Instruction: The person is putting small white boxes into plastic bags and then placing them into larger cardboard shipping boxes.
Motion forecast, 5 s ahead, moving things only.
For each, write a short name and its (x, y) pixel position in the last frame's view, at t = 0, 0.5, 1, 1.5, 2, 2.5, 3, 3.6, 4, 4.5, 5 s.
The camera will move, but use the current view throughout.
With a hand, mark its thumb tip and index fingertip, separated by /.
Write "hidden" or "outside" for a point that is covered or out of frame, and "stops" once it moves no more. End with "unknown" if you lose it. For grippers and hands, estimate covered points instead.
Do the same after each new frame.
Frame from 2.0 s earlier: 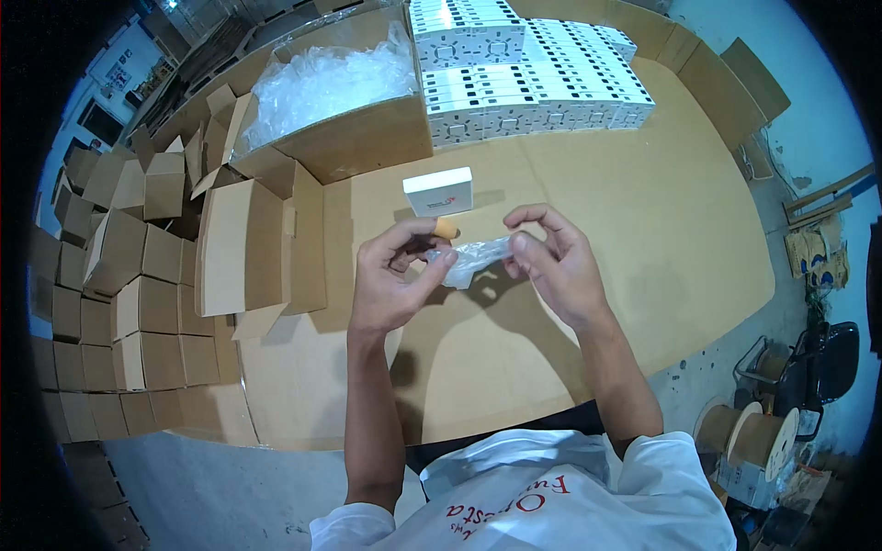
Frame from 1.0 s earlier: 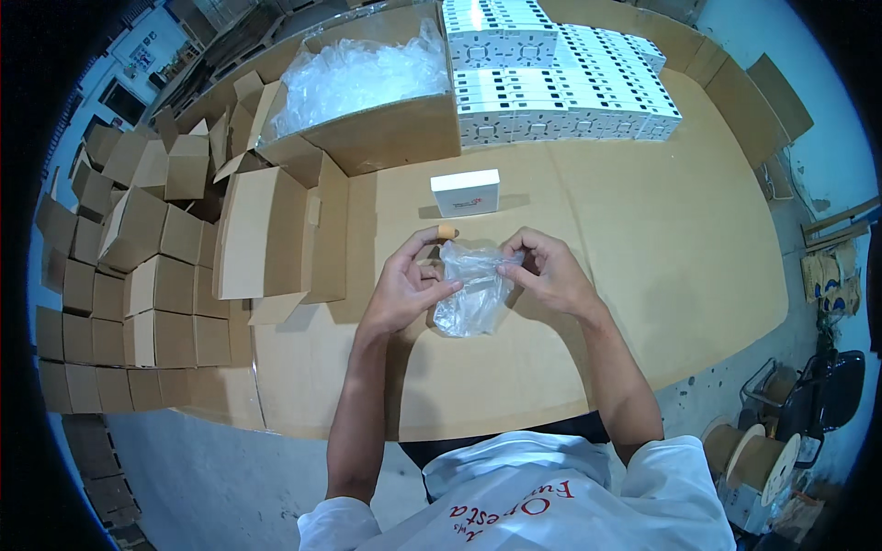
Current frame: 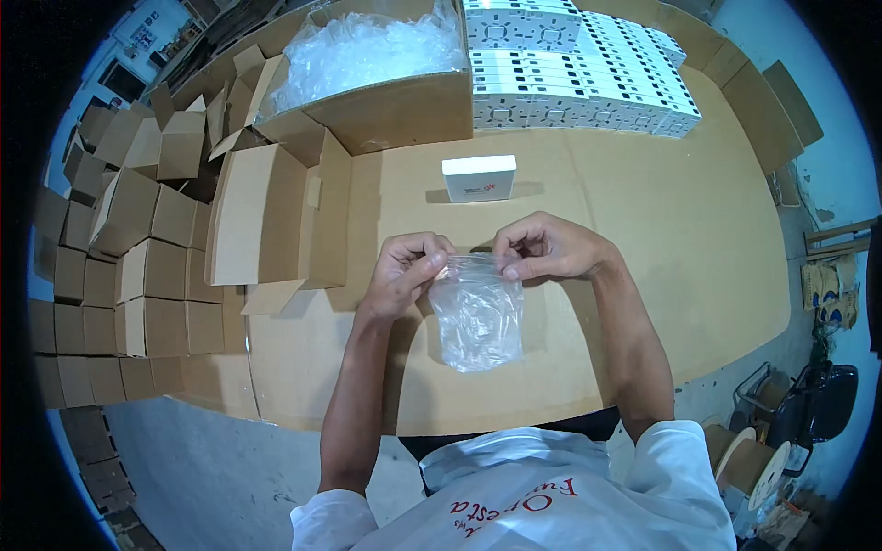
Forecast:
small white box with logo: (480, 179) (480, 179) (475, 180) (491, 145) (492, 185) (462, 208) (427, 217) (440, 210) (435, 225) (433, 238) (430, 228)
clear plastic bag: (478, 313) (464, 247) (453, 238) (461, 231) (456, 239) (450, 258) (427, 261) (442, 244) (432, 227) (427, 236) (425, 227)
left hand: (438, 256)/(439, 274) (462, 268)/(449, 211) (452, 256)/(442, 215) (461, 251)/(448, 208) (463, 250)/(449, 209) (449, 236)/(447, 214) (407, 218)/(418, 211) (392, 213)/(383, 195) (374, 223)/(362, 207) (400, 233)/(387, 198) (401, 233)/(407, 219)
right hand: (504, 282)/(507, 273) (515, 245)/(516, 232) (501, 188)/(494, 157) (526, 161)/(547, 139) (521, 180)/(532, 147) (485, 197)/(499, 178) (457, 227)/(468, 194) (476, 207)/(480, 197) (485, 212)/(487, 207) (470, 211)/(473, 199) (455, 223)/(448, 212)

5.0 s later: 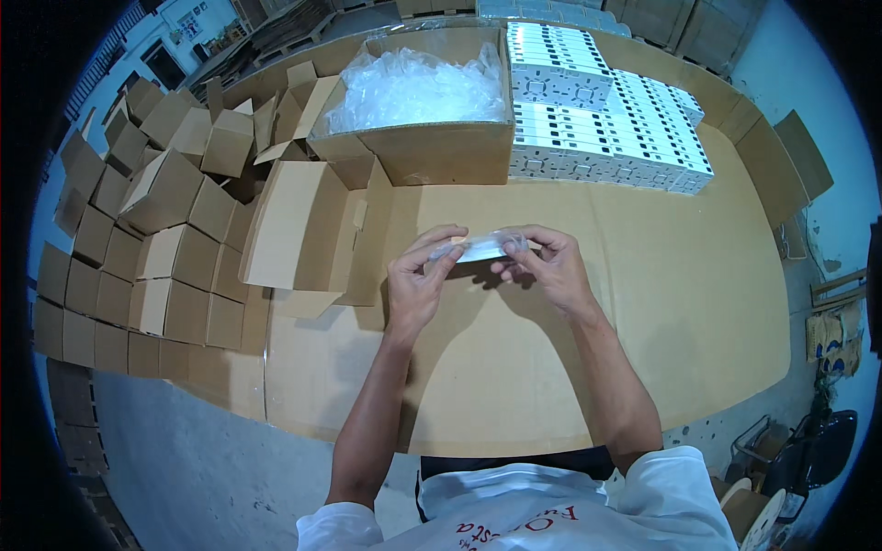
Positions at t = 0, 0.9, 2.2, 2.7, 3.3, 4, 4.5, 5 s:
small white box with logo: (478, 251) (478, 258) (352, 165) (347, 180) (350, 188) (347, 169) stops
clear plastic bag: (478, 248) (478, 253) (347, 165) (344, 181) (346, 185) (345, 166) stops
left hand: (459, 250)/(463, 239) (433, 238)/(449, 233) (396, 335)/(395, 310) (396, 326)/(396, 303) (408, 320)/(406, 297) (483, 275)/(481, 258) (554, 252)/(554, 240) (586, 231)/(587, 225)
right hand: (505, 248)/(497, 239) (502, 261)/(488, 244) (274, 220)/(273, 199) (276, 208)/(267, 197) (300, 207)/(296, 198) (454, 230)/(453, 213) (643, 248)/(637, 246) (741, 126)/(736, 116)

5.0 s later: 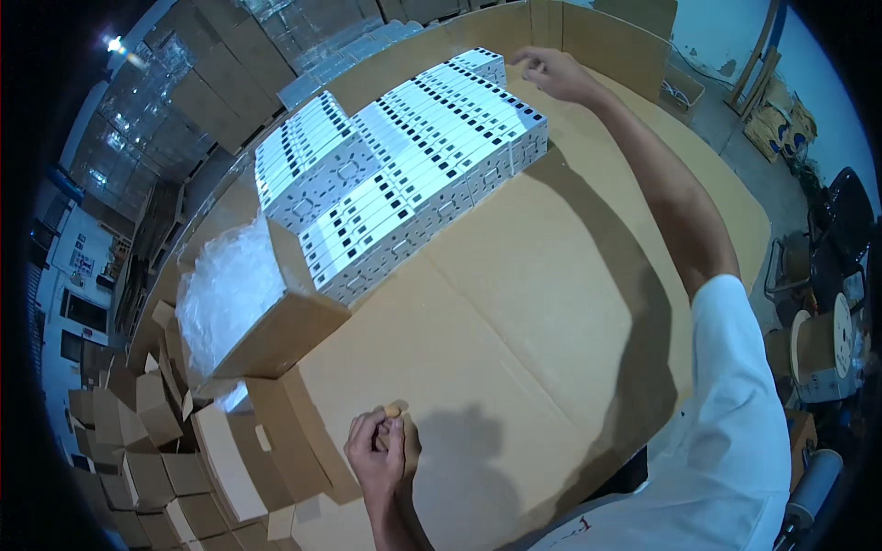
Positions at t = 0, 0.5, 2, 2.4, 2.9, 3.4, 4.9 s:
small white box with logo: (493, 69) (493, 72) (355, 439) (355, 407) (372, 407) (376, 392) (376, 392)
left hand: (396, 422)/(392, 416) (398, 386)/(395, 380) (322, 521)/(329, 501) (316, 492)/(297, 471) (323, 507)/(294, 484) (165, 345)/(156, 329) outside/(290, 519)
right hand: (526, 76)/(513, 70) (504, 78)/(485, 60) (381, 537)/(350, 538) (343, 479)/(334, 460) (360, 489)/(345, 456) (411, 434)/(385, 383) (345, 550)/(340, 537)

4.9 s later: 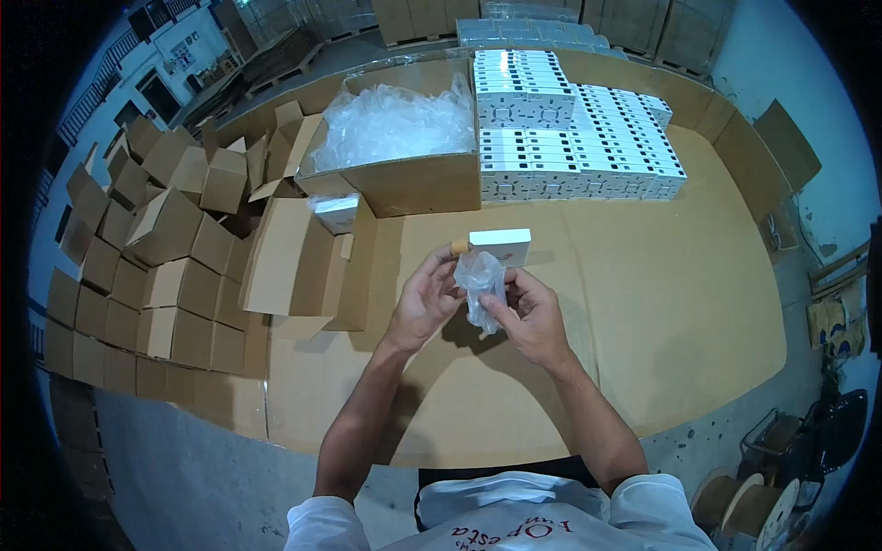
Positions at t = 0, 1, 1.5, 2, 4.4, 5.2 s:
small white box with logo: (502, 248) (502, 248) (502, 248) (502, 248) (486, 247) (475, 275)
clear plastic bag: (481, 288) (458, 316) (458, 330) (463, 330) (460, 293) (459, 305)
left hand: (461, 293)/(458, 246) (439, 298)/(441, 270) (439, 301)/(445, 283) (446, 290)/(450, 277) (445, 298)/(443, 269) (446, 283)/(450, 275)
right hand: (479, 304)/(484, 290) (485, 311)/(487, 298) (481, 304)/(486, 303) (479, 306)/(484, 307) (496, 252)/(509, 236) (481, 264)/(492, 255)

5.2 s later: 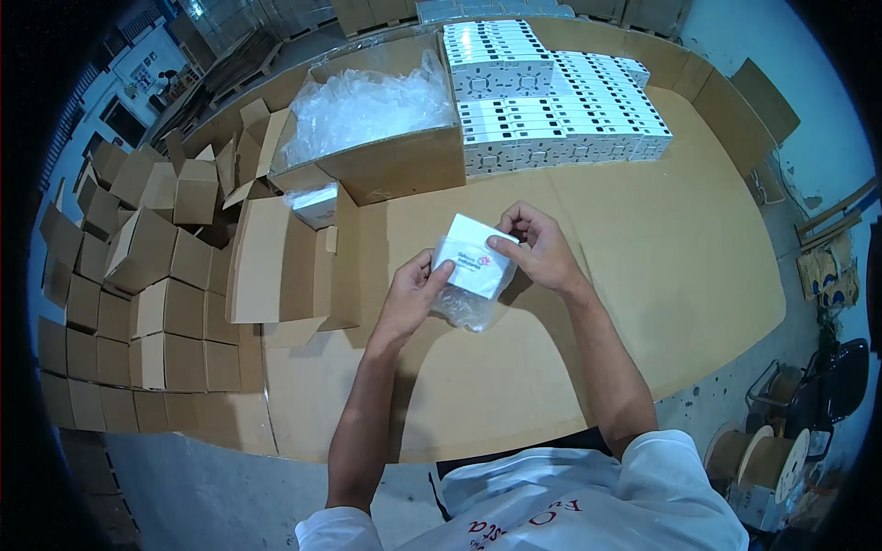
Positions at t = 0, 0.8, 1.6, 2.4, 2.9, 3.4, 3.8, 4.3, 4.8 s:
small white box with logo: (475, 256) (452, 265) (448, 257) (453, 249) (457, 264) (453, 255) (454, 257) (458, 265) (441, 251)
clear plastic bag: (470, 291) (454, 275) (449, 248) (455, 245) (459, 261) (455, 251) (455, 256) (463, 260) (450, 245)
left hand: (454, 268)/(455, 258) (422, 247)/(437, 244) (397, 236)/(419, 217) (428, 249)/(437, 238) (431, 261)/(443, 254) (414, 244)/(434, 239) (415, 245)/(423, 227) (420, 283)/(420, 261) (391, 310)/(370, 267)
right hand: (490, 243)/(501, 232) (483, 243)/(484, 249) (487, 238)/(483, 231) (470, 243)/(459, 236) (478, 262)/(469, 257) (478, 251)/(462, 241) (464, 266)/(460, 247) (451, 281)/(442, 264) (400, 281)/(386, 265)

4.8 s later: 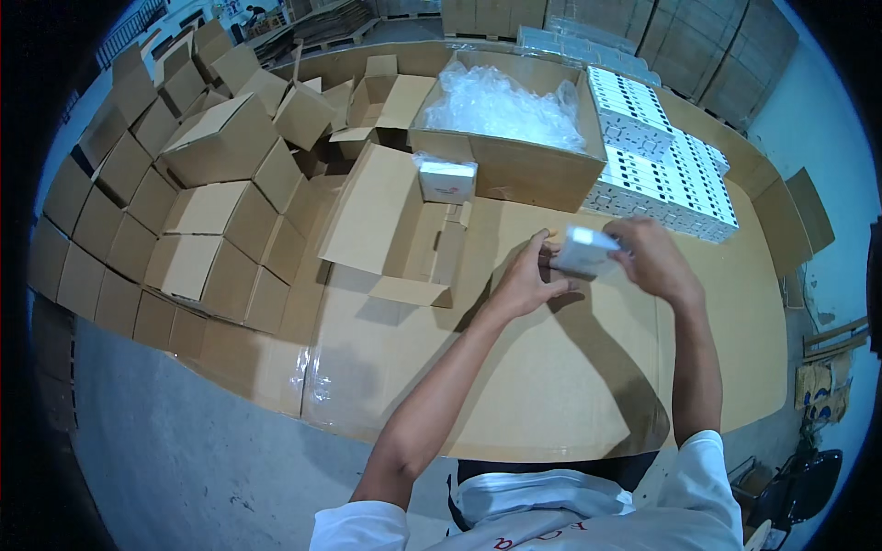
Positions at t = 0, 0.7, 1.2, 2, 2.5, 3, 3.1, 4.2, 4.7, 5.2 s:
small white box with logo: (586, 252) (451, 203) (442, 197) (439, 188) (452, 170) stops
clear plastic bag: (584, 251) (449, 203) (440, 196) (437, 186) (451, 167) stops
small white box with logo: hidden hidden hidden hidden hidden (789, 179) (789, 179) (758, 156) (759, 163) (794, 241)
left hand: (575, 282)/(557, 239) (553, 286)/(543, 252) (550, 286)/(550, 262) (559, 278)/(560, 261) (581, 282)/(583, 253) (643, 271)/(638, 249) (652, 266)/(646, 250) (710, 241)/(709, 232) (699, 243)/(699, 234) (687, 262)/(686, 251)
right hand: (620, 257)/(612, 240) (458, 190)/(445, 172) (446, 196)/(443, 184) (449, 183)/(442, 172) (464, 181)/(480, 176) (607, 201)/(606, 162) (646, 219)/(642, 189) (753, 166)/(748, 149) (754, 171)/(755, 163) (787, 257)/(790, 246)

